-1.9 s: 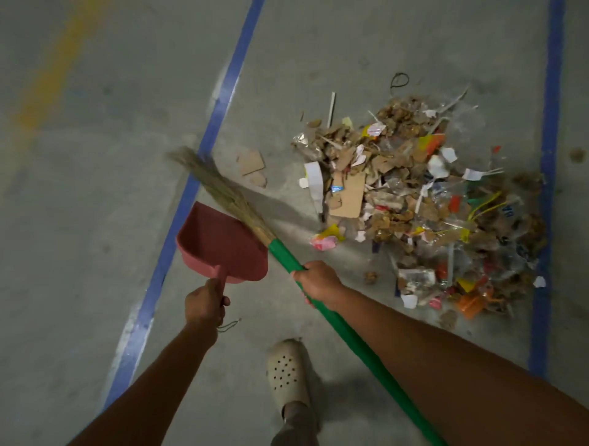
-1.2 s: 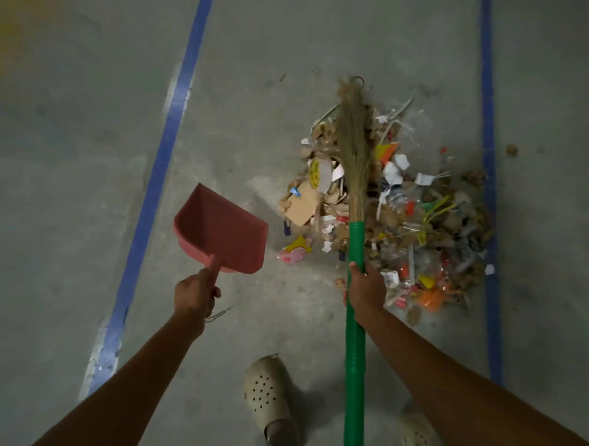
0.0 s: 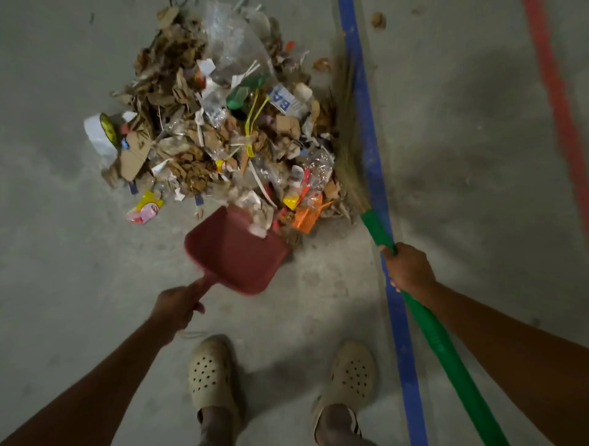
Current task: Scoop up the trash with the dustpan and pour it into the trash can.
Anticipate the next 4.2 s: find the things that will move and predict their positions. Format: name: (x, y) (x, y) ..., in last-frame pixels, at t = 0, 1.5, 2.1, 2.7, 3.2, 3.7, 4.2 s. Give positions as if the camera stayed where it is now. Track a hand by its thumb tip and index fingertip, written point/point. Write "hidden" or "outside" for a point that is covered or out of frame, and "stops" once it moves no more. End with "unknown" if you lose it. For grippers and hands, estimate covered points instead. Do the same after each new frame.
grass broom with green handle: (375, 225) (328, 211) (275, 239) hidden hidden hidden hidden
red plastic dustpan: (237, 250) (230, 207) (213, 215) outside hidden hidden hidden
pile of cardboard, paper and plastic scraps: (225, 124) (222, 128) (194, 117) outside hidden hidden hidden
left hand: (205, 277)/(202, 300) (227, 215)/(225, 242) (225, 248)/(221, 253) outside unknown
right hand: (380, 245)/(386, 264) (335, 230)/(343, 254) (283, 261)/(298, 287) unknown

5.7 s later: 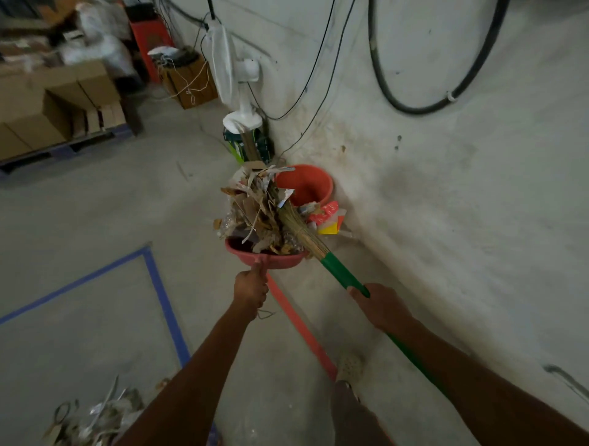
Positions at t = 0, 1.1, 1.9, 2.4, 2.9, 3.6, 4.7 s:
grass broom with green handle: (334, 266) (330, 167) (326, 175) (324, 147) (330, 139) (349, 145) (298, 238)
red plastic dustpan: (264, 253) (294, 168) (303, 182) (297, 166) (289, 145) (293, 154) (209, 261)
pile of cardboard, paper and plastic scraps: (261, 213) (296, 167) (300, 184) stops
left hand: (258, 258)/(266, 281) (294, 170)/(295, 176) (299, 183)/(297, 179) unknown
right hand: (349, 287)/(363, 307) (337, 172)/(344, 177) (332, 178)/(336, 179) (328, 148)/(335, 150) (337, 140)/(342, 142) (358, 147)/(364, 149) (312, 257)/(327, 270)

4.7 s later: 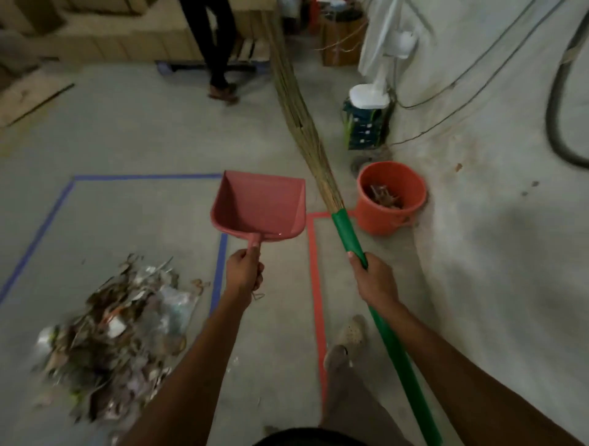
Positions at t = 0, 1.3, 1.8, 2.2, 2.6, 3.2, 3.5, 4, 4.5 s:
grass broom with green handle: (346, 228) (162, 298) (180, 310) (174, 331) (159, 312) (144, 342) (144, 350) (118, 365) (20, 437)
red plastic dustpan: (260, 206) (60, 373) (112, 366) (105, 366) (95, 377) (100, 365) (102, 368) (64, 388) outside
pile of cardboard, paper and plastic scraps: (120, 336) (120, 336) (120, 336) (105, 329) (110, 327) (101, 334) (103, 337) (86, 347) (47, 364)
left hand: (256, 247)/(259, 259) (53, 390)/(52, 412) (105, 380)/(99, 392) (96, 377)/(100, 394) (84, 391)/(81, 404) (95, 370)/(96, 384) (110, 374)/(109, 379) (70, 399)/(69, 412) outside
right hand: (349, 253)/(356, 273) (167, 310)/(176, 311) (185, 317)/(194, 315) (183, 337)/(189, 332) (160, 314)/(171, 323) (149, 345)/(161, 344) (148, 353)/(161, 351) (122, 370)/(140, 366) outside

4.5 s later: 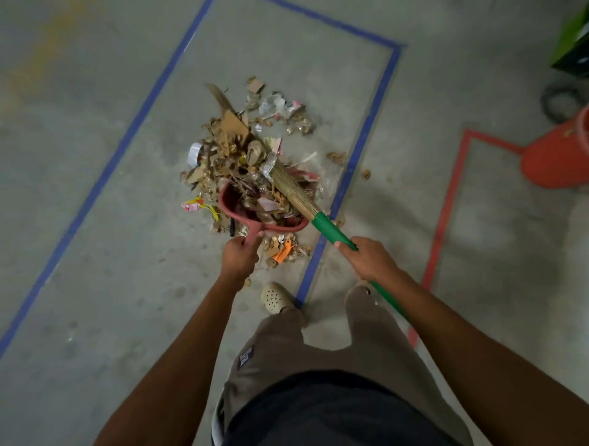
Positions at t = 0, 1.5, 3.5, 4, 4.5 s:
grass broom with green handle: (327, 227) outside outside outside outside
red plastic dustpan: (260, 210) (585, 149) hidden outside outside
pile of cardboard, paper and plastic scraps: (253, 175) (539, 113) outside (256, 184) (256, 184)
left hand: (263, 229)/(257, 252) (551, 187)/(535, 210) unknown
right hand: (336, 241)/(347, 256) outside outside outside outside

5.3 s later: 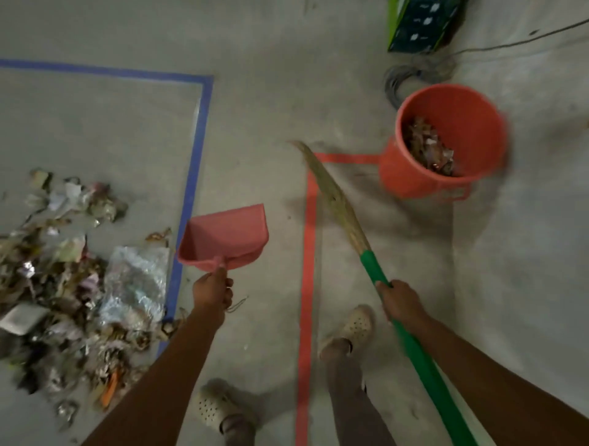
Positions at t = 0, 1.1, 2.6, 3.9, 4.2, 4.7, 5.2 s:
grass broom with green handle: (373, 267) (247, 311) outside outside outside outside outside
red plastic dustpan: (224, 238) (96, 348) outside outside outside outside outside
pile of cardboard, paper and plastic scraps: (74, 303) (74, 303) (74, 303) (74, 303) (74, 303) (74, 303) outside
left hand: (224, 259)/(226, 276) (102, 369)/(106, 383) outside outside outside outside outside
right hand: (378, 282)/(382, 299) (246, 319)/(250, 335) outside outside outside outside outside

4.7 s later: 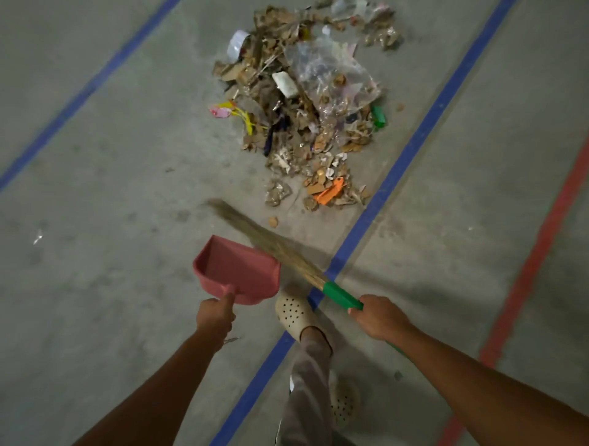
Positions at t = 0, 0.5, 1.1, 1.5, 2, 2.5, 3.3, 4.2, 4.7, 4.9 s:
grass broom with green handle: (337, 293) (370, 213) (362, 271) (340, 197) (372, 185) (405, 179) (453, 111) (287, 163) (322, 125) (312, 114)
red plastic dustpan: (237, 269) (254, 209) (275, 220) (263, 197) (271, 199) (296, 198) (336, 112) (194, 155) (206, 121) (191, 120)
pile of cardboard, paper and plastic scraps: (302, 97) (298, 76) (311, 77) (307, 71) (312, 69) (312, 69) (339, 29) (278, 45) (269, 21) (261, 22)
left hand: (234, 284)/(234, 310) (248, 226)/(240, 251) (268, 236)/(258, 260) (255, 214)/(245, 240) (265, 215)/(259, 240) (293, 211)/(292, 237) (332, 126)/(323, 151) (187, 170)/(184, 192) (195, 136)/(195, 163) (183, 136)/(180, 162)
right hand: (350, 307)/(360, 309) (373, 229)/(377, 243) (362, 285)/(358, 302) (339, 207)/(339, 226) (383, 201)/(390, 211) (417, 186)/(425, 194) (466, 125)/(473, 136) (292, 168)/(301, 182) (329, 145)/(331, 163) (317, 138)/(317, 155)

